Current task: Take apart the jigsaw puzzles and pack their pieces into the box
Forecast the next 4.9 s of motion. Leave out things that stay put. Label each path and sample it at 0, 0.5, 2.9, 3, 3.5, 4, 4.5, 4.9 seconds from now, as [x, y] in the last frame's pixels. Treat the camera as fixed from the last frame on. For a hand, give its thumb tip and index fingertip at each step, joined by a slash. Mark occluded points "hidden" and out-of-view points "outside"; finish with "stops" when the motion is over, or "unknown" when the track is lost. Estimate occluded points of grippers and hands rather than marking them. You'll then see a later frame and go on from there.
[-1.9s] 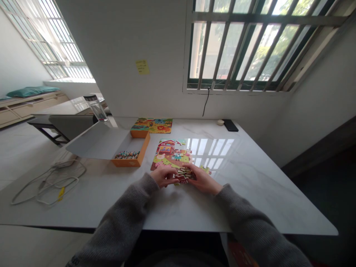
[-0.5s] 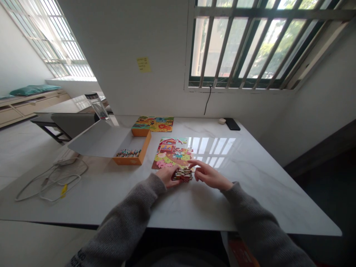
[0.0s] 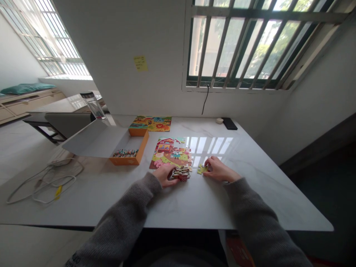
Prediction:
stack of puzzle pieces: [181, 173] [181, 174] [181, 175] [180, 175] [181, 174] [176, 166] [180, 172] [184, 167]
green puzzle piece: [202, 170] [193, 167] hidden hidden hidden hidden hidden hidden
left hand: [178, 181]/[179, 172] [178, 185]/[179, 170] [179, 189]/[180, 171] [179, 187]/[179, 171] [179, 182]/[179, 173] [176, 175]/[177, 166] [170, 174]/[170, 161] [161, 167]/[161, 159]
right hand: [205, 174]/[206, 167] [196, 166]/[191, 160] [188, 181]/[190, 182] [187, 182]/[189, 183] [194, 154]/[191, 152] [186, 165]/[181, 156] [185, 176]/[179, 167] [188, 171]/[185, 162]

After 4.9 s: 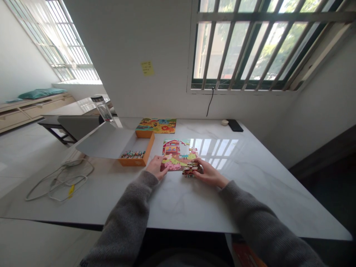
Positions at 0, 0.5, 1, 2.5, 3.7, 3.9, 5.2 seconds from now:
left hand: [167, 168]/[167, 160] [168, 168]/[173, 165] [178, 162]/[177, 163] [186, 179]/[186, 162] [166, 160]/[171, 156] [166, 159]/[171, 156] [184, 173]/[184, 172]
right hand: [194, 172]/[191, 164] [193, 171]/[190, 163] [192, 171]/[189, 163] [189, 179]/[183, 165] [193, 172]/[188, 164] stops

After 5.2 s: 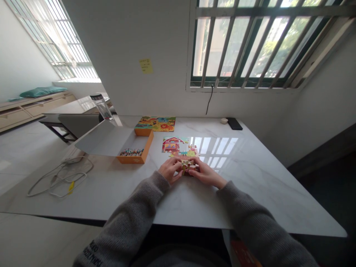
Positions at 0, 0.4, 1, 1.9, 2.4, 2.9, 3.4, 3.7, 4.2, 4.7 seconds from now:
stack of puzzle pieces: [189, 167] [187, 168] [186, 170] [172, 167] [173, 167] [172, 167] [172, 169] stops
teal and green puzzle piece: hidden hidden [185, 154] [183, 154] [185, 152] [186, 151] [179, 167] [177, 174] hidden hidden
left hand: [182, 170]/[182, 169] [183, 176]/[185, 161] [183, 178]/[187, 162] [170, 174]/[174, 160] [171, 173]/[174, 159] [169, 173]/[172, 155] [171, 178]/[174, 157] [175, 181]/[175, 158] [174, 177]/[176, 159] [174, 177]/[177, 159]
right hand: [189, 171]/[187, 161] [190, 174]/[188, 166] [194, 178]/[183, 162] [184, 155]/[183, 151] [189, 152]/[186, 147] [190, 149]/[190, 149] [182, 168]/[186, 169] [180, 174]/[183, 177] [187, 161]/[187, 156] [188, 156]/[189, 159]

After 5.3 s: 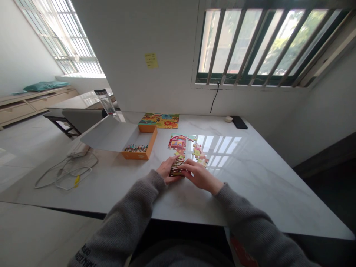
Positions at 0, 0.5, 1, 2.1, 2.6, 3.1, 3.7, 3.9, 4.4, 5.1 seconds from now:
stack of puzzle pieces: [177, 167] [164, 164] [165, 162] [172, 167] [174, 165] [175, 167] [176, 167] [176, 167] [175, 162] [177, 169]
yellow-green puzzle piece: hidden hidden hidden [189, 159] [190, 157] [191, 158] [192, 158] [193, 157] [197, 165] [198, 162]
pink puzzle piece: hidden hidden hidden [194, 165] [195, 162] [197, 164] [196, 164] [199, 163] [206, 171] [204, 169]
left hand: [180, 177]/[180, 156] [165, 171]/[167, 154] [165, 170]/[166, 153] [171, 175]/[175, 159] [174, 172]/[176, 156] [175, 174]/[178, 159] [175, 175]/[179, 160] [175, 174]/[179, 160] [178, 171]/[176, 155] [176, 177]/[180, 164]
right hand: [183, 171]/[177, 170] [182, 166]/[180, 159] [179, 162]/[175, 160] [194, 167]/[194, 158] [193, 164]/[199, 157] [195, 166]/[197, 155] [195, 154]/[193, 153] [196, 153]/[196, 152] [199, 158]/[197, 157] [202, 159]/[201, 159]

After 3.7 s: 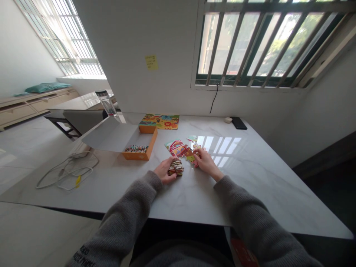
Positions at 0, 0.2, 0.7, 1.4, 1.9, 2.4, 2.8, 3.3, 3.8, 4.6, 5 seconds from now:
red-brown puzzle piece: [188, 153] [188, 151] [189, 157] [190, 153] [189, 158] [190, 161] [194, 165] [198, 152] [193, 158] hidden hidden
yellow-green puzzle piece: [191, 158] [192, 157] [196, 164] [197, 162] [194, 163] [195, 167] [203, 171] [203, 171] [203, 171] [203, 171] [201, 167]
pink puzzle piece: [196, 164] [199, 163] [205, 170] [204, 169] [200, 170] [206, 174] [212, 179] stops
right hand: [195, 155]/[193, 153] [196, 153]/[195, 153] [199, 158]/[197, 157] [201, 159]/[200, 160] [195, 158]/[195, 158] [200, 165]/[191, 155] [199, 164]/[195, 156] [200, 154]/[200, 154] [197, 158]/[195, 161] [203, 159]/[205, 160] [199, 169]/[204, 166]

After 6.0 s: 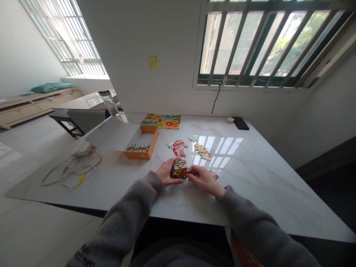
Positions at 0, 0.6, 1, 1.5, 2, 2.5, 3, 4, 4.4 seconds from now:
stack of puzzle pieces: [179, 168] [180, 167] [180, 168] [180, 167] [184, 168] [192, 168] [193, 167] [194, 169] [197, 165]
red and white puzzle piece: hidden hidden hidden hidden hidden hidden [174, 147] [181, 149] [191, 168]
left hand: [182, 182]/[180, 158] [180, 176]/[181, 158] [180, 176]/[180, 158] [183, 177]/[180, 158] [186, 177]/[185, 158] [192, 174]/[190, 154] [177, 151]/[172, 148] [183, 148]/[177, 149] [194, 169]/[190, 168]
right hand: [186, 174]/[189, 177] [213, 177]/[208, 166] [206, 176]/[209, 171] [189, 176]/[188, 173] [191, 177]/[188, 165] [195, 176]/[192, 160] [193, 174]/[195, 159] [195, 177]/[195, 161] [198, 171]/[198, 156]

